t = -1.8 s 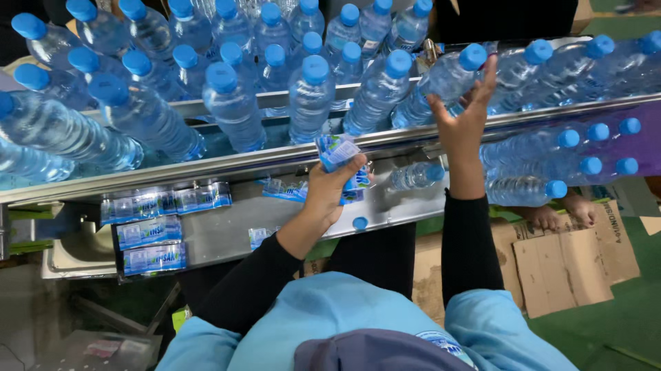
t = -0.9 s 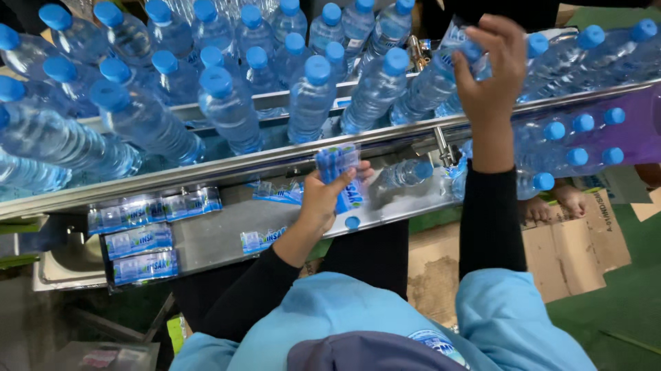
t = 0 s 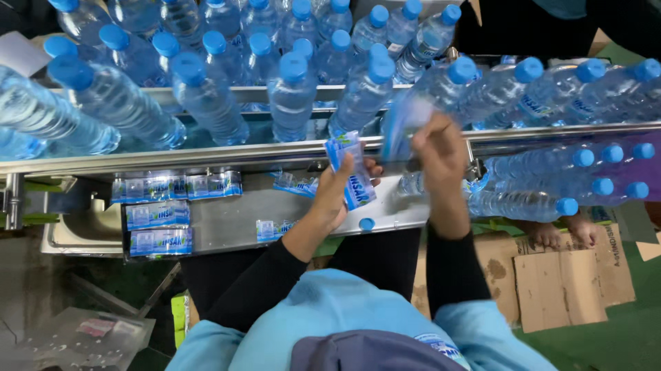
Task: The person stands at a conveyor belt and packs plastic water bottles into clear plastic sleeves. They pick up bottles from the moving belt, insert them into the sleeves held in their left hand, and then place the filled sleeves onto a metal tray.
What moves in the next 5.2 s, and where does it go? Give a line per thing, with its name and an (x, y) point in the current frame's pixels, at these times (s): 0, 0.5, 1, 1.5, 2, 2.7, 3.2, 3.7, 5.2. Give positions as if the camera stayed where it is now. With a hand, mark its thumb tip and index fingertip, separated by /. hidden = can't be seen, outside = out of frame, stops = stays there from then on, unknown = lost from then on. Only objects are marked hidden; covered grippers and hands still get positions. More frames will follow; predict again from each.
bunch of blue label sleeves: (350, 170) (338, 165) (355, 172) (344, 169) (329, 164) (302, 173) (317, 178) (300, 167) (267, 175)
blue label sleeve: (405, 128) (406, 98) hidden hidden hidden hidden hidden hidden hidden
blue label sleeve: hidden hidden (413, 163) (425, 99) hidden hidden hidden hidden hidden
blue label sleeve: hidden hidden hidden hidden (366, 167) (337, 99) hidden hidden hidden
blue label sleeve: hidden hidden hidden hidden hidden hidden (357, 133) (361, 98) hidden
left hand: (349, 152)/(364, 155) (356, 162)/(356, 152) (360, 156)/(366, 155) (362, 164)/(363, 158) (349, 160)/(340, 154) (317, 160)/(321, 156) (302, 151)/(325, 153) (315, 158)/(317, 154) (275, 161)/(271, 157)
right hand: (410, 138)/(417, 138) (397, 102)/(454, 63) (438, 151)/(435, 152) (421, 96)/(482, 51) (384, 158)/(388, 162) (330, 102)/(378, 50) (376, 125)/(383, 133) (354, 101)/(400, 52) (283, 93)/(317, 43)

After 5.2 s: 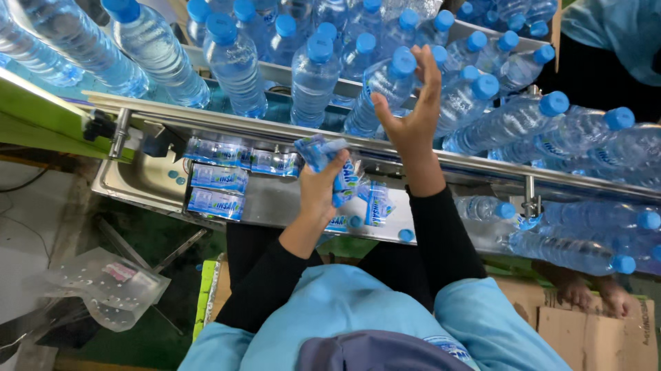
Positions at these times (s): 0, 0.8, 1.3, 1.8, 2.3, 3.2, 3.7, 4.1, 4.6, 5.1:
bunch of blue label sleeves: (330, 165) (363, 174) (363, 183) (369, 186) (368, 182) (356, 199) (355, 188) (347, 181) (321, 184) (319, 178)
blue label sleeve: (380, 93) (445, 118) hidden hidden hidden hidden hidden hidden hidden hidden
blue label sleeve: hidden (403, 166) (465, 69) (472, 118) (472, 118) hidden hidden hidden hidden hidden
blue label sleeve: hidden hidden hidden hidden (437, 184) (432, 107) (500, 146) (500, 146) hidden hidden
blue label sleeve: hidden hidden hidden hidden hidden hidden hidden (369, 180) (336, 46) (363, 104)
left hand: (344, 153)/(337, 149) (383, 172)/(379, 165) (380, 184)/(375, 159) (387, 178)/(386, 180) (386, 184)/(379, 180) (376, 195)/(385, 188) (373, 182)/(368, 181) (361, 178)/(359, 177) (337, 177)/(340, 170) (330, 167)/(331, 167)
right hand: (375, 92)/(426, 53) (421, 159)/(427, 160) (449, 65)/(460, 61) (447, 122)/(527, 98) (419, 182)/(426, 174) (394, 78)/(416, 44) (380, 183)/(424, 144) (384, 169)/(387, 168) (326, 37)/(326, 40) (349, 147)/(396, 106)

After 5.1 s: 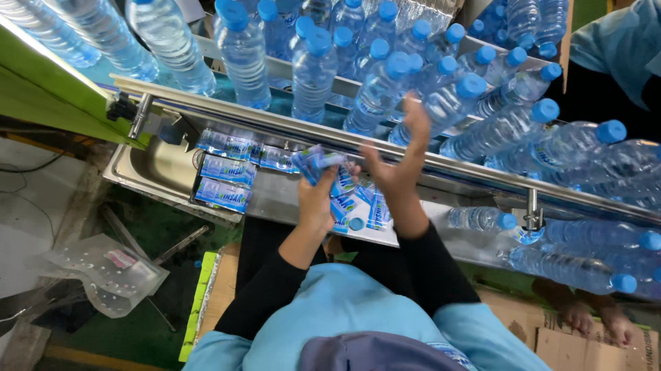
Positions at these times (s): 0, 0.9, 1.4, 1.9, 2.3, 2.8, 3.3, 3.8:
bunch of blue label sleeves: (325, 175) (341, 188) (353, 199) (360, 193) (349, 195) (344, 201) (335, 188) (343, 187)
blue label sleeve: hidden (367, 181) (501, 64) (494, 106) (501, 136) hidden hidden hidden
blue label sleeve: hidden hidden hidden hidden hidden (385, 170) (408, 93) (445, 115)
left hand: (337, 166)/(338, 165) (354, 181)/(350, 178) (362, 197)/(374, 181) (374, 190)/(381, 181) (364, 185)/(366, 181) (336, 175)/(357, 184) (352, 183)/(353, 172) (348, 179)/(350, 188)
right hand: (357, 144)/(405, 106) (382, 177)/(382, 172) (493, 88)/(491, 80) (488, 107)/(524, 88) (510, 156)/(587, 153) (407, 166)/(409, 160) (404, 86)/(438, 50) (381, 187)/(384, 188)

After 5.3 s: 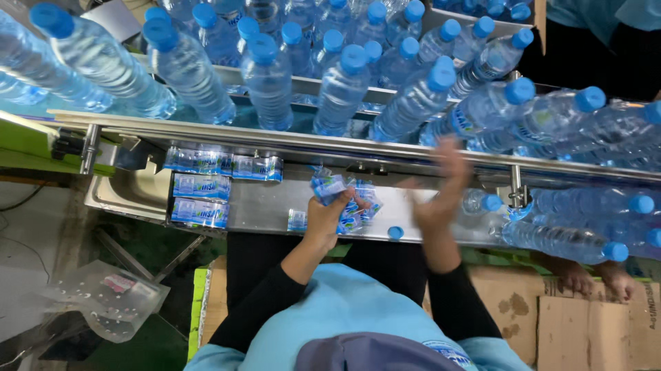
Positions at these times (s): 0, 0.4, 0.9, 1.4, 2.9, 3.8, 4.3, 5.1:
bunch of blue label sleeves: (334, 193) (327, 195) (321, 192) (330, 190) (353, 187) (347, 185) (339, 184) (343, 188)
blue label sleeve: hidden (363, 130) (360, 86) (407, 102) hidden hidden hidden hidden
blue label sleeve: hidden hidden hidden hidden hidden (382, 159) (393, 103) hidden
left hand: (353, 189)/(353, 194) (312, 176)/(345, 178) (327, 185)/(337, 174) (339, 185)/(346, 174) (354, 168)/(371, 177) (346, 164)/(358, 170) (348, 176)/(354, 163) (346, 165)/(361, 172)
right hand: (402, 174)/(448, 145) (377, 148)/(383, 147) (354, 84)/(364, 48) (400, 94)/(447, 61) (502, 85)/(511, 81) (397, 152)/(401, 150) (379, 102)/(450, 55) (436, 84)/(437, 79)

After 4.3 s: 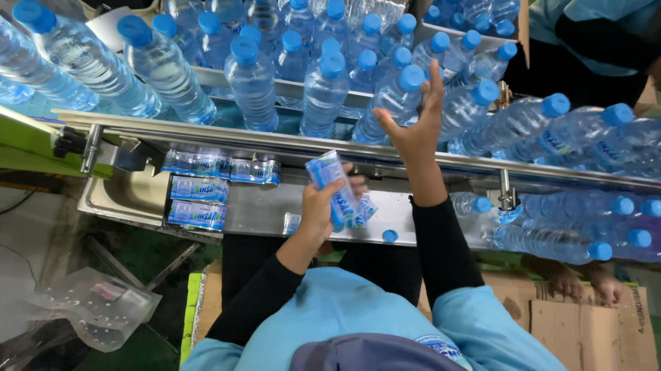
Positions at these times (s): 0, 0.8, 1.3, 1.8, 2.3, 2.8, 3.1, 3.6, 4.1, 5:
bunch of blue label sleeves: (335, 188) (339, 191) (338, 193) (339, 187) (340, 187) (335, 191) (340, 187) (347, 187) (340, 191) (318, 186)
blue label sleeve: hidden (427, 78) (436, 116) hidden hidden hidden hidden hidden hidden hidden
blue label sleeve: hidden hidden hidden hidden (364, 184) (394, 67) (395, 110) (395, 110) hidden hidden
blue label sleeve: hidden hidden hidden hidden hidden hidden hidden (372, 167) (422, 108) hidden
left hand: (344, 180)/(349, 167) (342, 168)/(356, 176) (350, 189)/(360, 181) (355, 180)/(358, 169) (351, 187)/(347, 189) (327, 174)/(356, 177) (350, 184)/(359, 175) (344, 168)/(365, 176) (347, 181)/(360, 180) (307, 170)/(332, 168)
right hand: (373, 108)/(440, 64) (427, 90)/(428, 85) (430, 115)/(491, 88) (465, 119)/(537, 114) (374, 180)/(380, 176) (375, 67)/(379, 55) (383, 116)/(440, 79) (397, 158)/(399, 159) (413, 105)/(466, 64) (331, 92)/(338, 88)

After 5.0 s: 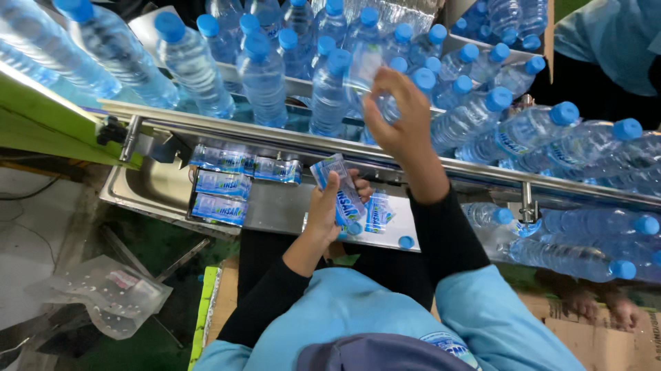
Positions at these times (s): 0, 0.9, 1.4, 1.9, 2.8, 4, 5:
bunch of blue label sleeves: (340, 189) (345, 187) (345, 188) (350, 195) (357, 195) (352, 185) (365, 190)
blue label sleeve: (364, 68) (406, 121) hidden hidden hidden hidden hidden
blue label sleeve: hidden (361, 192) (405, 78) (424, 124) hidden hidden hidden
blue label sleeve: hidden hidden hidden hidden hidden (403, 142) (478, 115)
left hand: (332, 172)/(354, 172) (351, 174)/(352, 176) (343, 173)/(359, 173) (358, 186)/(367, 179) (362, 179)/(372, 186) (347, 166)/(370, 171) (380, 187)/(384, 177)
right hand: (364, 97)/(371, 93) (369, 178)/(371, 176) (398, 69)/(406, 63) (415, 119)/(481, 95) (387, 164)/(390, 155) (416, 146)/(419, 147) (438, 130)/(512, 112)

